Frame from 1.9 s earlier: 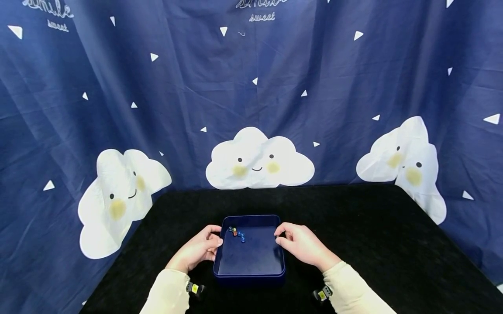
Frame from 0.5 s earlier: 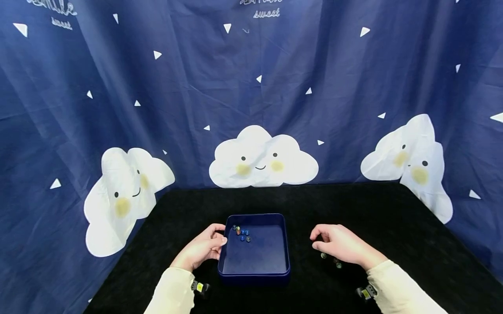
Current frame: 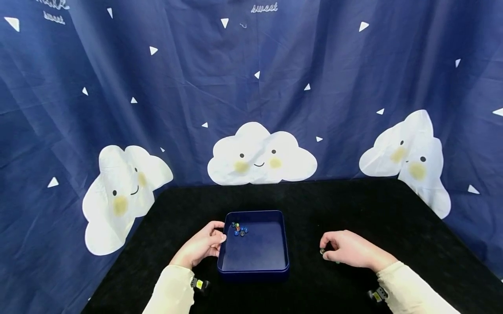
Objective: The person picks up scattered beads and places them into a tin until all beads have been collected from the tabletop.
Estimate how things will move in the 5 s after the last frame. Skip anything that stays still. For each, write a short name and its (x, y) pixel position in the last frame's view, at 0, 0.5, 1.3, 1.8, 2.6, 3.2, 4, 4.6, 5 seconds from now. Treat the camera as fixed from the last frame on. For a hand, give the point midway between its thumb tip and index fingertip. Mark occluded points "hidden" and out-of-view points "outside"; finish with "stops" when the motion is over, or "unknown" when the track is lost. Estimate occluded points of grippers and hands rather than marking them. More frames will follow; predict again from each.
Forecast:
yellow-green glass bead: (321, 251) (318, 249) (284, 227) (279, 226) (243, 234) stops
right hand: (323, 255) (318, 251) (283, 230) (278, 228) (277, 228) (285, 229) (321, 243) (332, 259) (336, 260)

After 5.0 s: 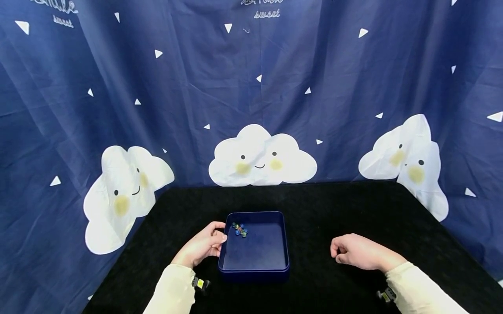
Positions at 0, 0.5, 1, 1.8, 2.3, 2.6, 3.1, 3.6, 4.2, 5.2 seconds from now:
green glass bead: (342, 259) (342, 259) (342, 259) (342, 259) (342, 259) (342, 259) (342, 259) hidden hidden (298, 228)
right hand: (335, 261) (338, 256) (319, 240) (288, 232) (281, 230) (289, 231) (317, 239) (341, 255) (345, 262) (298, 232)

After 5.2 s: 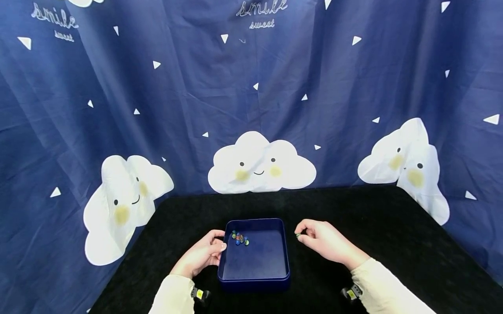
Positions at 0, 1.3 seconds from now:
green glass bead: (298, 235) (279, 249)
right hand: (298, 239) (283, 239)

